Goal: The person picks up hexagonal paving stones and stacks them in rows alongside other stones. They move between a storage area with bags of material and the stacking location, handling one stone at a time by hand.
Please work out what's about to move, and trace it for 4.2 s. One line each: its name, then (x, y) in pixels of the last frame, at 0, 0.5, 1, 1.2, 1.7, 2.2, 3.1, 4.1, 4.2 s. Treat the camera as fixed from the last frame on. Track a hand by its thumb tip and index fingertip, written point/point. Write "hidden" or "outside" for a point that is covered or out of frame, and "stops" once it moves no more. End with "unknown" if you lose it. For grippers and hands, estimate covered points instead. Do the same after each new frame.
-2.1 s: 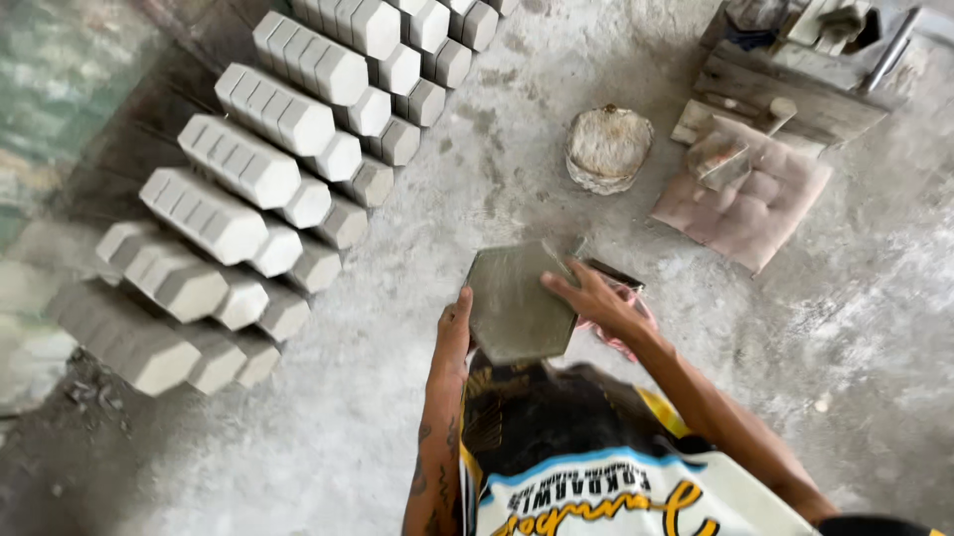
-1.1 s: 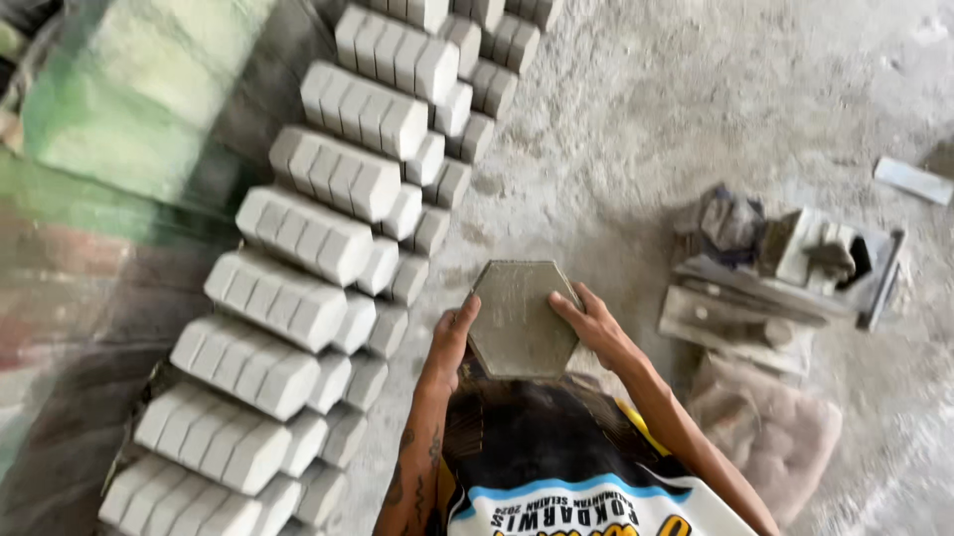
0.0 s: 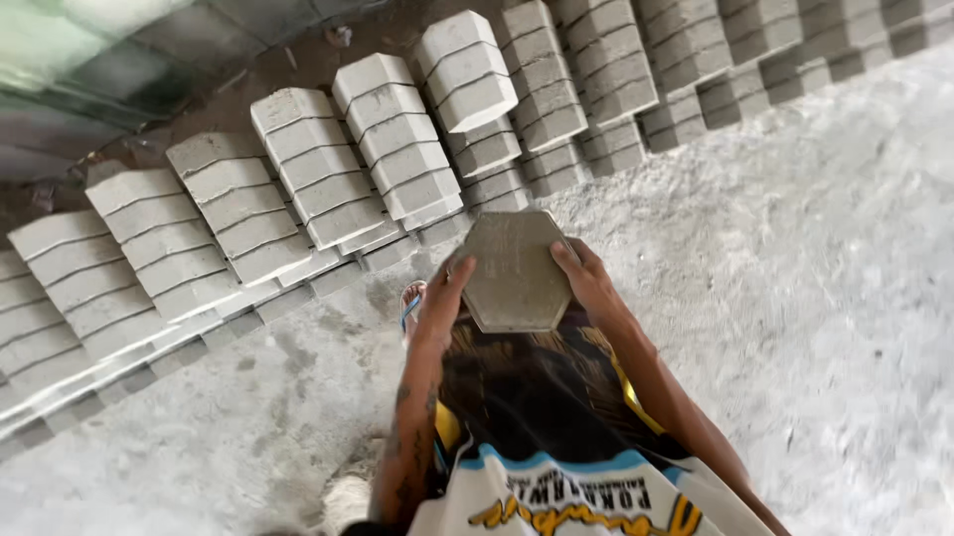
hexagonal concrete paving stone: (514, 271) (528, 215) (506, 164) (503, 160) (496, 144) stops
left hand: (471, 264)/(458, 258) (492, 185)/(489, 211) (473, 139)/(476, 170) (465, 131)/(471, 163) (489, 120)/(451, 137) (483, 123)/(440, 131) (502, 168)/(492, 181) (424, 435)/(428, 417) (414, 445)/(418, 426)
right hand: (544, 248)/(542, 251) (550, 171)/(552, 188) (515, 139)/(524, 136) (512, 117)/(525, 134) (496, 128)/(515, 123) (499, 131)/(516, 122) (516, 166)/(530, 168) (423, 376)/(428, 370) (413, 399)/(420, 393)

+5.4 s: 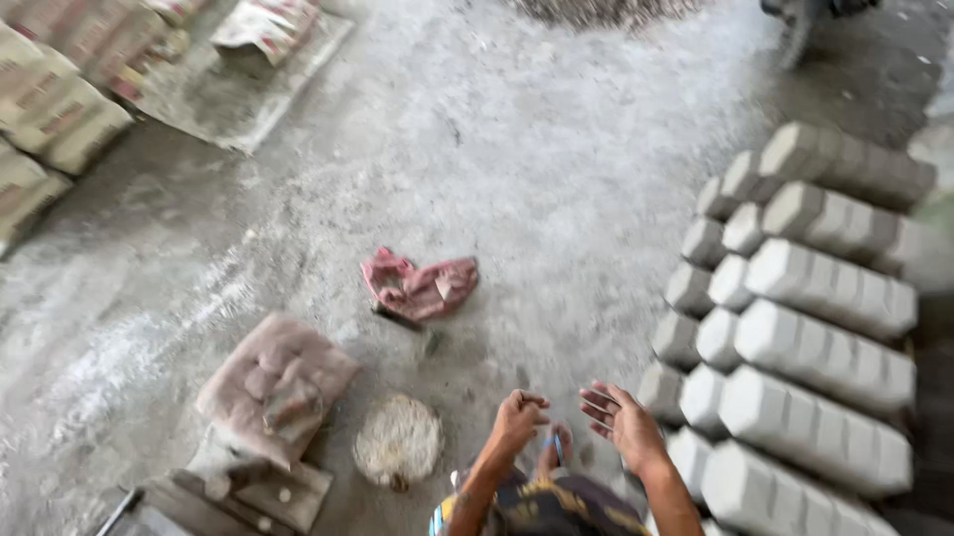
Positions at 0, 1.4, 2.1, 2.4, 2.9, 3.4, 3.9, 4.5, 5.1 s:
left hand: (539, 411)/(537, 409) outside outside outside outside outside outside outside outside
right hand: (606, 388)/(590, 388) outside outside outside outside outside outside outside outside

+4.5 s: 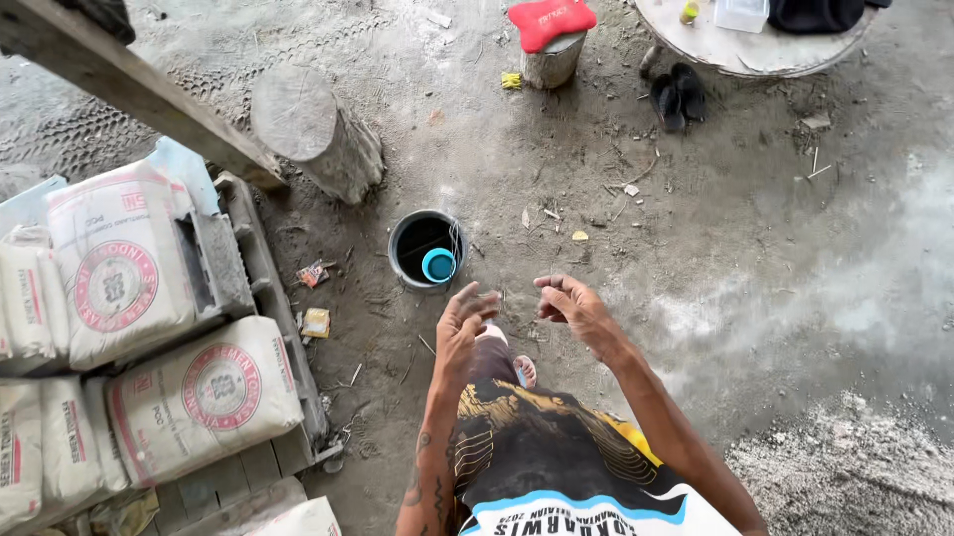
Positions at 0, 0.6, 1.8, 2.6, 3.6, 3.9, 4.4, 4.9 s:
left hand: (478, 316)/(479, 283) outside outside outside outside outside outside outside
right hand: (543, 292)/(536, 287) outside outside outside outside outside outside outside

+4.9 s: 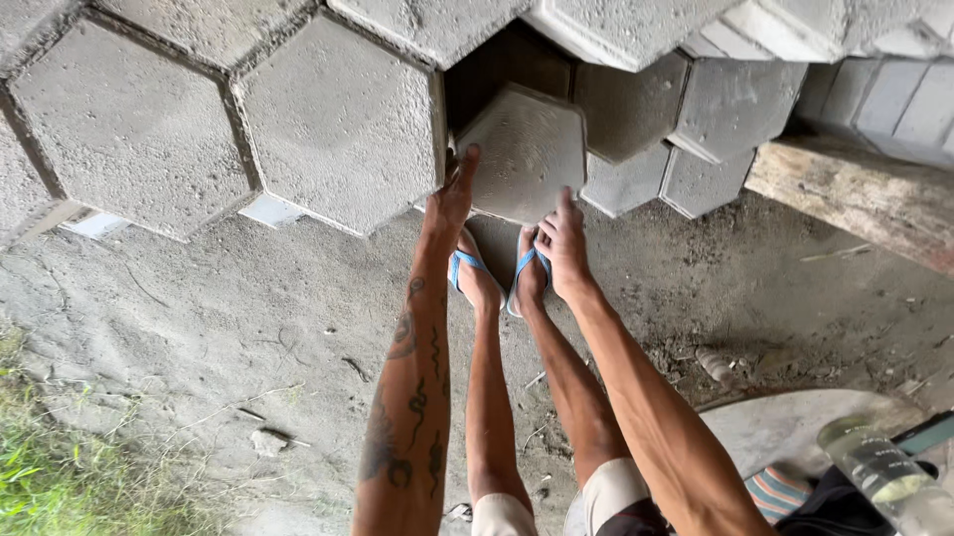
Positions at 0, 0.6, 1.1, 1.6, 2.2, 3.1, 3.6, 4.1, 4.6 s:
hexagonal concrete paving stone: (520, 156) (550, 254) outside outside outside outside outside outside outside
left hand: (478, 142)/(457, 163) (521, 268)/(482, 236) outside outside outside outside outside outside outside
right hand: (568, 176)/(570, 192) (653, 228)/(625, 226) outside outside outside outside outside outside outside

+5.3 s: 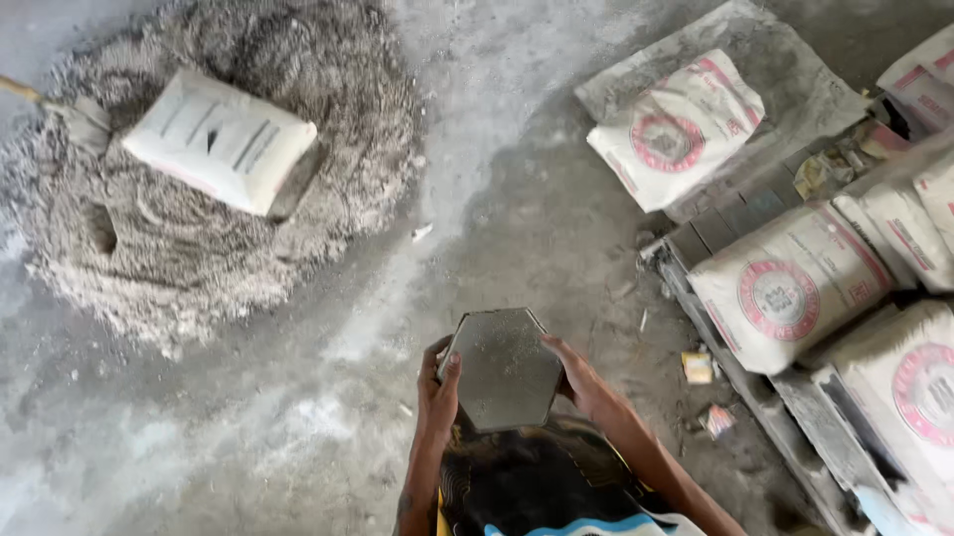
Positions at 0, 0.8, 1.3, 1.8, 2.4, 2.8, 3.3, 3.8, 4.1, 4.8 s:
hexagonal concrete paving stone: (504, 369) outside outside outside outside outside outside outside outside outside
left hand: (456, 358)/(455, 339) outside outside outside outside outside outside outside outside outside
right hand: (543, 334)/(549, 337) outside outside outside outside outside outside outside outside outside

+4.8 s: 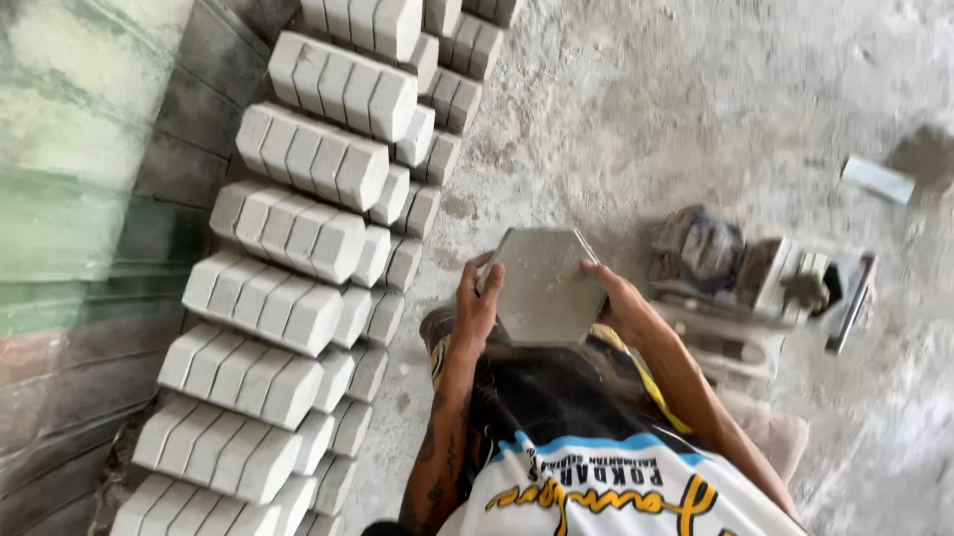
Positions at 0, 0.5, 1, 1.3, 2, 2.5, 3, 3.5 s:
hexagonal concrete paving stone: (543, 286) (532, 90) (477, 3) (463, 55) (454, 90) (440, 73) stops
left hand: (496, 264)/(492, 254) (486, 73)/(473, 90) (445, 16)/(446, 42) (437, 69)/(444, 91) (424, 100)/(433, 108) (430, 63)/(422, 99) stops
right hand: (579, 259)/(574, 272) (554, 44)/(558, 78) outside (455, 19)/(469, 35) (450, 66)/(467, 77) (441, 64)/(450, 59) (449, 74)/(457, 72) (443, 69)/(453, 68)

